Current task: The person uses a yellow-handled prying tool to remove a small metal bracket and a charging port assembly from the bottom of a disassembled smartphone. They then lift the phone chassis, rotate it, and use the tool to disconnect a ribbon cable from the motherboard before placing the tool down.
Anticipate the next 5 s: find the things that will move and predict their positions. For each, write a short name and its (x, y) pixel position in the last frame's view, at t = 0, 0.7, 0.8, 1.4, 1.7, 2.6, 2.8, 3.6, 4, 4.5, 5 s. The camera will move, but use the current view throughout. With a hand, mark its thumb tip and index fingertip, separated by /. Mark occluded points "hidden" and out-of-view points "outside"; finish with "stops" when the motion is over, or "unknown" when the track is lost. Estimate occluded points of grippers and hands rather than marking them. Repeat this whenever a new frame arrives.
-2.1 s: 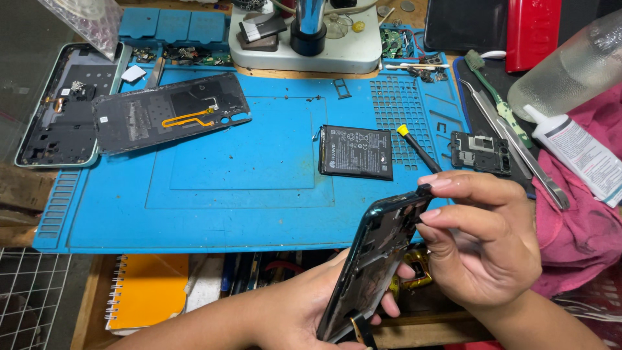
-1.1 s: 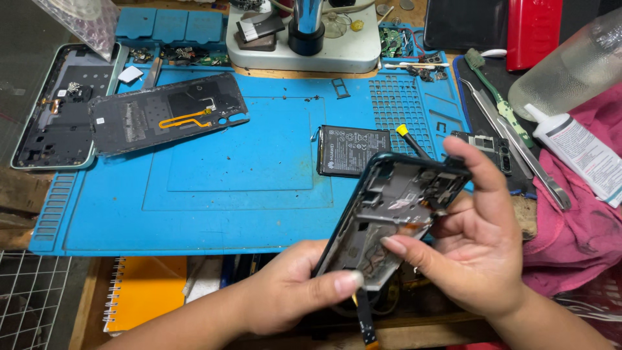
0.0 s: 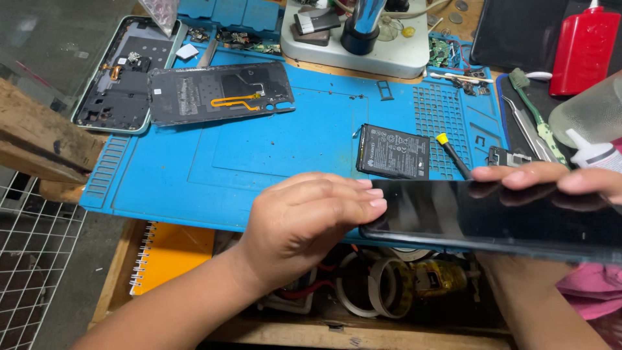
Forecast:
smartphone chassis with screen: (496, 219) (479, 268) (476, 265) (448, 261) (433, 276) (422, 280) (408, 278) (402, 253) (438, 294) (461, 304) (433, 271)
left hand: (360, 220)/(374, 208) (354, 238)/(363, 231) (357, 233)/(360, 230) (383, 312)/(450, 243) (396, 305)/(436, 199) (383, 303)/(430, 200) (376, 299)/(430, 199) (348, 184)/(369, 167) (390, 316)/(421, 212) (424, 335)/(465, 261) (403, 291)/(448, 268)
right hand: (556, 219)/(557, 187) (562, 262)/(563, 251) (559, 267)/(558, 257) (474, 267)/(524, 266) (449, 276)/(502, 275) (476, 305)/(473, 296) (453, 302)/(439, 293) (452, 296)/(437, 306) (468, 301)/(460, 285) (489, 315)/(574, 256) (509, 256)/(524, 222)

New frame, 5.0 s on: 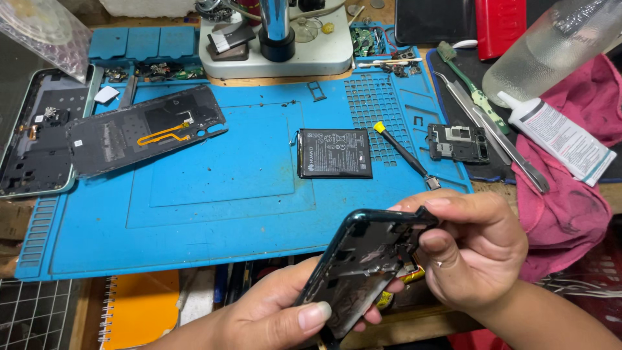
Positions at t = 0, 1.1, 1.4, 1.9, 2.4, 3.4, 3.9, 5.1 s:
smartphone chassis with screen: (362, 277) (341, 271) (339, 272) (334, 267) (330, 267) (337, 274) stops
left hand: (320, 312)/(382, 267) (329, 271)/(365, 241) (331, 266)/(362, 238) (324, 255)/(359, 233) (321, 252)/(357, 232) (330, 266)/(356, 239) (322, 254)/(354, 231) (326, 263)/(357, 233)
right hand: (434, 244)/(440, 208) (364, 256)/(371, 229) (366, 246)/(361, 224) (381, 245)/(372, 219) (389, 256)/(372, 231) (375, 256)/(368, 231) (386, 237)/(387, 228) (380, 212)/(387, 198)

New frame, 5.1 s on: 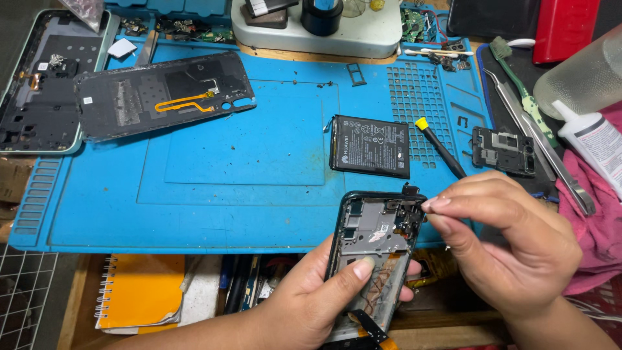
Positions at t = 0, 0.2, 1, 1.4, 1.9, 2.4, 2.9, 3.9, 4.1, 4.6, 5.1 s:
smartphone chassis with screen: (372, 270) (371, 270) (374, 270) (381, 280) (380, 278) (380, 280) (385, 284) stops
small metal bracket: (425, 209) (430, 210) (417, 195) (411, 188) stops
left hand: (364, 262)/(396, 232) (363, 262)/(395, 234) (366, 264)/(398, 233) (366, 277)/(407, 248) (367, 277)/(409, 248) (366, 283)/(402, 252) (375, 285)/(409, 252) (371, 284)/(409, 259) (376, 293)/(415, 264) (374, 286)/(411, 258) (373, 290)/(410, 253)
right hand: (433, 215)/(446, 201) (441, 206)/(451, 194) (420, 230)/(424, 185) (435, 262)/(431, 204) (433, 263)/(442, 193) (410, 263)/(432, 227) (461, 232)/(477, 215) (462, 232)/(481, 220) (469, 243)/(491, 228) (463, 246)/(485, 227) (451, 238)/(460, 208)

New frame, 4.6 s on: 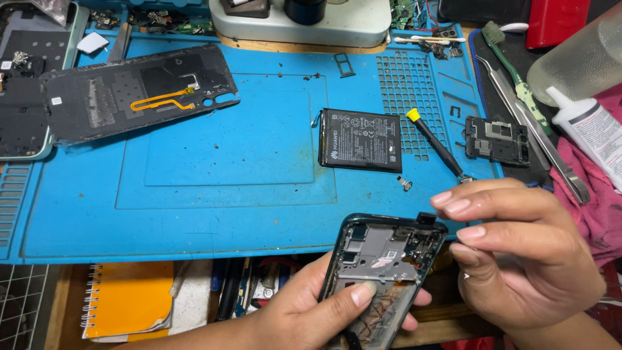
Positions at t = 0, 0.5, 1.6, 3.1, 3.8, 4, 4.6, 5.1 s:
smartphone chassis with screen: (377, 284) (378, 286) (362, 311) (330, 227) (324, 225) (320, 224) (311, 215) (311, 212)
black screwdriver with yellow cap: (440, 149) (440, 149) (440, 149) (440, 149) (420, 142) (442, 98) (312, 117) (311, 119)
small square metal component: (466, 180) (466, 180) (466, 180) (466, 180) (434, 156) (425, 150) hidden hidden
left hand: (365, 288)/(402, 256) (364, 291)/(401, 251) (372, 316)/(364, 201) (264, 183)/(251, 175) (258, 188)/(248, 174) (255, 196)/(263, 164) stops
right hand: (454, 245)/(477, 225) (442, 237)/(451, 206) (398, 265)/(392, 253) (363, 206)/(336, 174) (422, 149)/(424, 113) (415, 111)/(422, 71) (315, 138)/(325, 51) (318, 136)/(328, 65)

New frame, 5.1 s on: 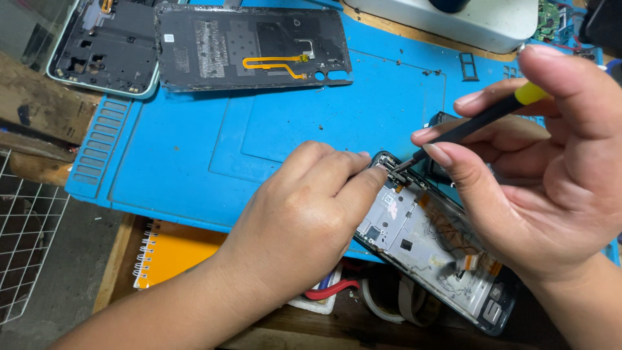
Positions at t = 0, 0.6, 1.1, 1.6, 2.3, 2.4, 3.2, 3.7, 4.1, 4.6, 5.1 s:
smartphone chassis with screen: (430, 241) (436, 245) (436, 242) (436, 241) (438, 243) (438, 243) (440, 246) (440, 246) (445, 257) (443, 249) (433, 245)
black screwdriver with yellow cap: (462, 130) (454, 153) (456, 130) (462, 140) (458, 133) (462, 137) (463, 142) (509, 112) (480, 111) (443, 147) (428, 142)
small square metal component: hidden (400, 177) (399, 175) (396, 174) (399, 174) (400, 174) (401, 175) (418, 157) (404, 122) (400, 137) (394, 137)
left hand: (359, 203)/(379, 169) (358, 201)/(378, 172) (356, 202)/(376, 170) (356, 205)/(374, 172) (360, 202)/(377, 173) (360, 201)/(377, 172) (361, 202)/(377, 175) (370, 208)/(376, 177) (373, 207)/(363, 191) (371, 201)/(363, 185) (372, 195)/(364, 180)
right hand: (451, 149)/(537, 74) (431, 168)/(468, 140) (435, 153)/(451, 109) (459, 147)/(471, 107) (457, 145)/(477, 84) (455, 143)/(485, 88) (450, 165)/(504, 80) (469, 128)/(522, 58) (482, 118)/(535, 97) (450, 164)/(464, 148) (429, 200)/(413, 170)

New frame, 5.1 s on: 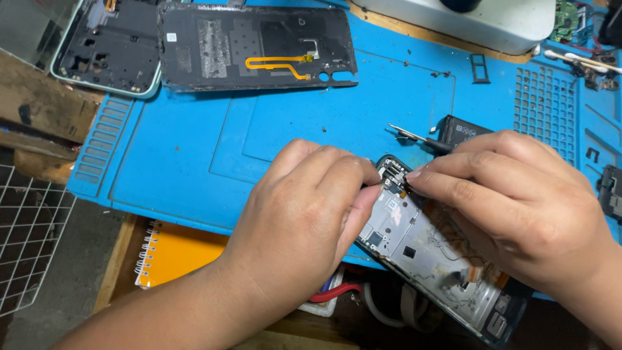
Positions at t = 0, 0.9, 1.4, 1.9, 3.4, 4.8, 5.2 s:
smartphone chassis with screen: (439, 251) (436, 245) (435, 245) (431, 243) (435, 249) (428, 246) (425, 248)
left hand: (378, 200)/(371, 184) (376, 197)/(373, 184) (375, 196)/(372, 184) (372, 197)/(374, 173) (373, 175)/(370, 172) stops
right hand: (436, 205)/(420, 175) (428, 197)/(413, 171) (425, 200)/(416, 174) (430, 200)/(415, 174) (433, 191)/(428, 173) (411, 189)/(405, 167) (409, 193)/(407, 175)

